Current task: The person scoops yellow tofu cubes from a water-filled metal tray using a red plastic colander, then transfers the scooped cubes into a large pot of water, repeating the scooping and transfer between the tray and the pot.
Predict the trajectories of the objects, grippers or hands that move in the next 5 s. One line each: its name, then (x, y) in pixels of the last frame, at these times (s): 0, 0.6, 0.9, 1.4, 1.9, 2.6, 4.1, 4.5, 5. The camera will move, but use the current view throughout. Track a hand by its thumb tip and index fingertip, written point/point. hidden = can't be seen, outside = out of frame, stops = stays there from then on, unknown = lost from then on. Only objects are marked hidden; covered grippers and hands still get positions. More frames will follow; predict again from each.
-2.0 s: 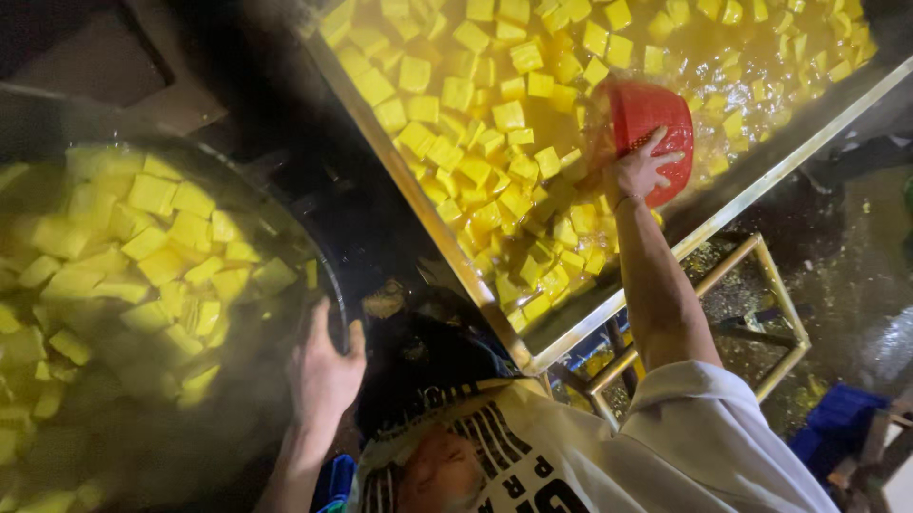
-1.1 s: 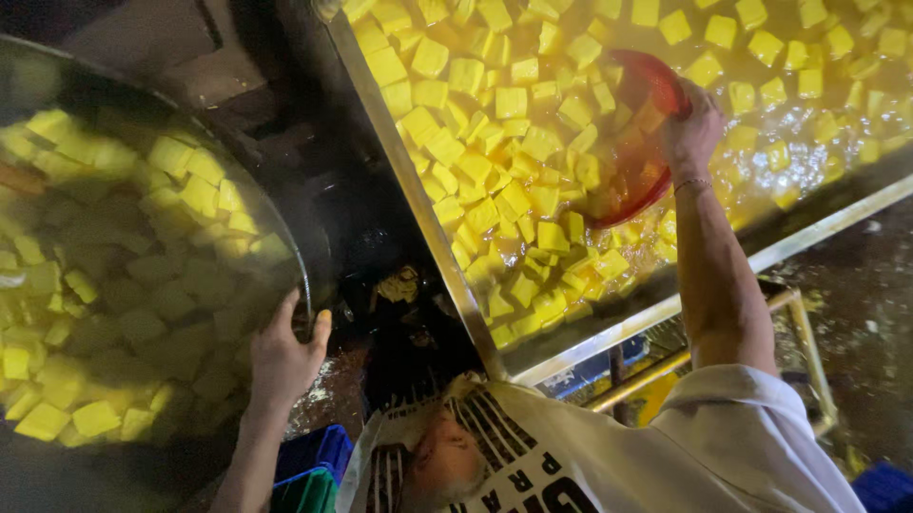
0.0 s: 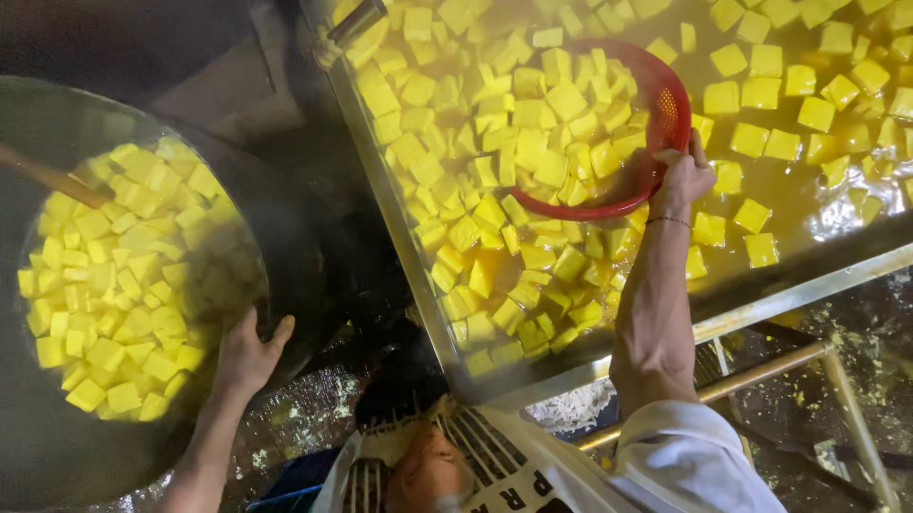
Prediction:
red plastic colander: (596, 130) (666, 154) (635, 172) (646, 169) (607, 156) (626, 145) (183, 221) (130, 202) (422, 91)
scoop of yellow tofu cubes: (571, 131) (633, 157) (621, 156) (602, 154) (584, 152) (602, 133) (140, 273) (132, 318) hidden
left hand: (293, 317)/(268, 309) (292, 327)/(268, 323) (291, 332)/(270, 328) (283, 318)/(247, 294) (463, 219)/(440, 184) (559, 181)/(551, 167) (255, 297)/(279, 287) (270, 265)/(269, 268) (227, 401)/(229, 411)
right hand: (661, 145)/(695, 114) (742, 111)/(739, 88) (679, 124)/(677, 103) (691, 146)/(701, 117) (690, 172)/(708, 139) (711, 177)/(723, 135) (108, 179)/(54, 150) (47, 234)/(15, 215) (513, 151)/(505, 121)

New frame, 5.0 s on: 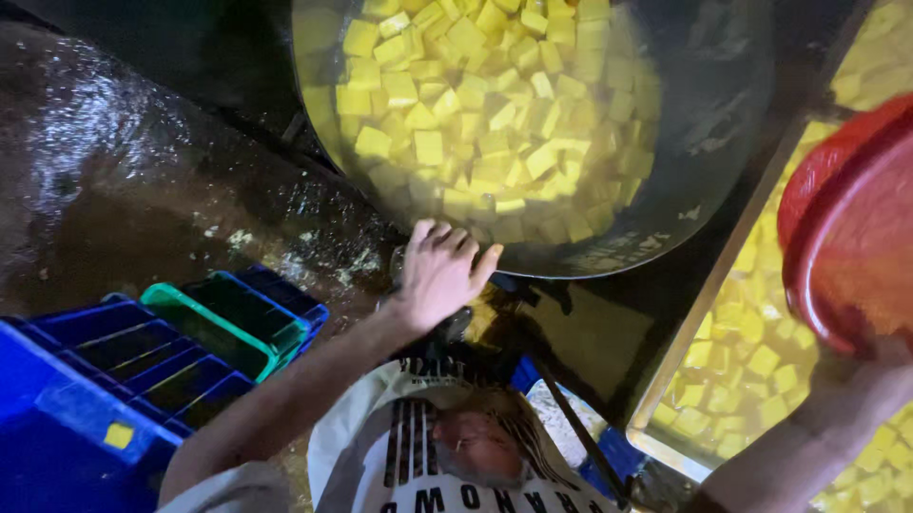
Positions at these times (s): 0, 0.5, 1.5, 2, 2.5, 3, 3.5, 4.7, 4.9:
red plastic colander: (856, 228) (815, 269) outside outside outside (901, 417) (821, 434) (807, 358) (806, 346)
left hand: (496, 250)/(474, 252) (486, 243)/(463, 252) (630, 264)/(632, 216) unknown
right hand: (875, 330)/(893, 309) (805, 372)/(856, 360) outside unknown

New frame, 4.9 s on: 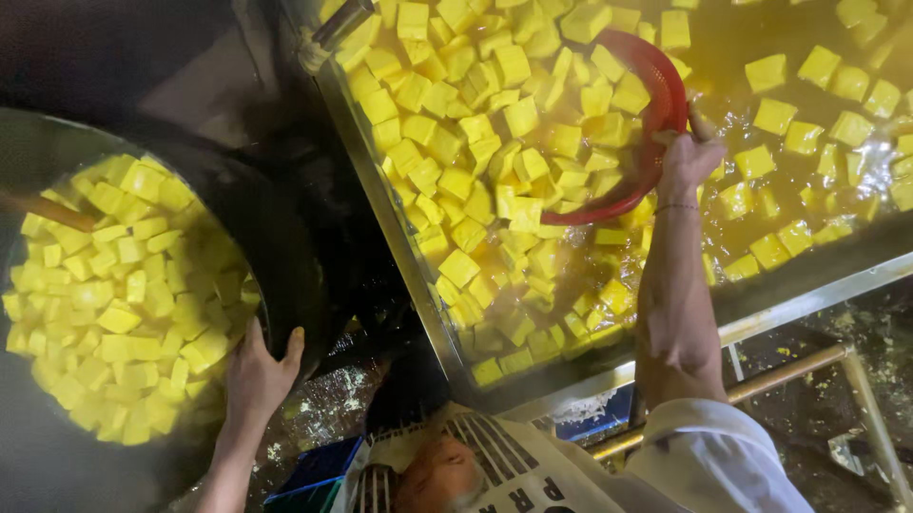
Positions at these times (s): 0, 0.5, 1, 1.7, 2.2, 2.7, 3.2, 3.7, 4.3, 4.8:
red plastic colander: (606, 128) (609, 122) (635, 145) (626, 155) (587, 145) (616, 142) (501, 112) outside outside outside
scoop of yellow tofu cubes: (578, 135) (584, 122) (635, 142) (601, 139) (575, 136) (595, 134) (441, 118) outside outside hidden
left hand: (299, 333)/(255, 317) (293, 330)/(251, 314) (301, 335)/(251, 319) (289, 323)/(243, 301) (520, 221)/(481, 188) (558, 171)/(540, 161) (386, 285)/(386, 252) outside outside outside
right hand: (661, 127)/(690, 91) (693, 136)/(718, 97) (686, 96)/(676, 65) (669, 132)/(686, 98) (668, 164)/(693, 130) (705, 153)/(713, 108) (713, 74)/(711, 14) outside outside outside

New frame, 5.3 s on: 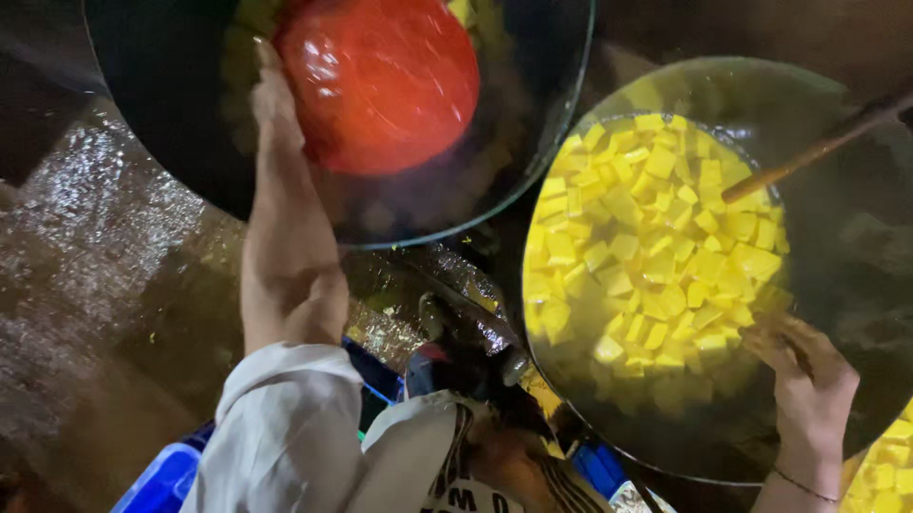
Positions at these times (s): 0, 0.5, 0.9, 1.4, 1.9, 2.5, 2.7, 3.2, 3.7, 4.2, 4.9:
red plastic colander: (377, 78) (845, 296) outside outside outside outside outside outside outside outside outside
left hand: (252, 14)/(275, 62) (893, 396)/outside outside (740, 376)/(720, 312) unknown
right hand: (770, 334)/(773, 319) outside outside unknown

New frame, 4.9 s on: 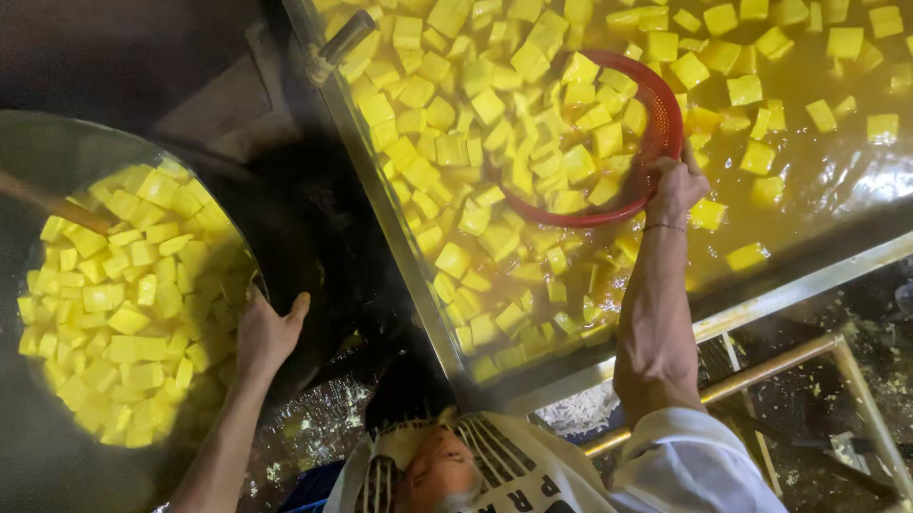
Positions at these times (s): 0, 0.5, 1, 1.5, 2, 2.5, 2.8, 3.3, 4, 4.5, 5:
red plastic colander: (592, 140) (650, 156) (614, 170) (610, 165) (576, 156) (584, 151) (603, 150) (337, 138) (170, 237) (129, 269) (381, 240)
scoop of yellow tofu cubes: (573, 140) (618, 159) (597, 155) (575, 151) (554, 147) (569, 138) (579, 137) (297, 150) (159, 257) (145, 310) hidden
left hand: (306, 293)/(262, 272) (308, 298)/(269, 275) (309, 304)/(271, 285) (306, 291)/(251, 269) (450, 240)/(411, 195) (538, 176)/(510, 138) (534, 204)/(521, 172) (295, 312)/(266, 264) (193, 338)/(221, 327) (238, 294)/(246, 279) (188, 328)/(210, 293)
right hand: (656, 155)/(690, 121) (729, 118)/(730, 92) (652, 126)/(650, 100) (654, 143)/(666, 109) (661, 164)/(674, 137) (666, 160)/(667, 130) (695, 165)/(702, 130) (508, 127)/outside (192, 174)/(123, 112) (25, 294)/outside unknown

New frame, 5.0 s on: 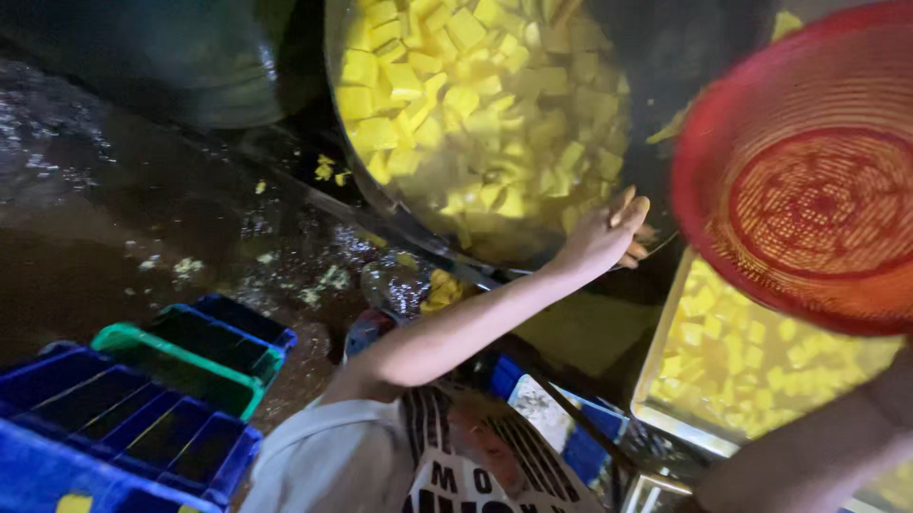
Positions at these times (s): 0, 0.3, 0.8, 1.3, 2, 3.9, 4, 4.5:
red plastic colander: (717, 277) (751, 340) (732, 360) (722, 340) (598, 130) hidden (892, 403) (817, 387)
left hand: (643, 211)/(643, 199) (495, 243)/(471, 247) (473, 246)/(454, 258) (479, 241)/(455, 252) (461, 76)/(424, 56) (549, 242)/(558, 177) (539, 239)/(551, 174) (565, 247)/(552, 191)

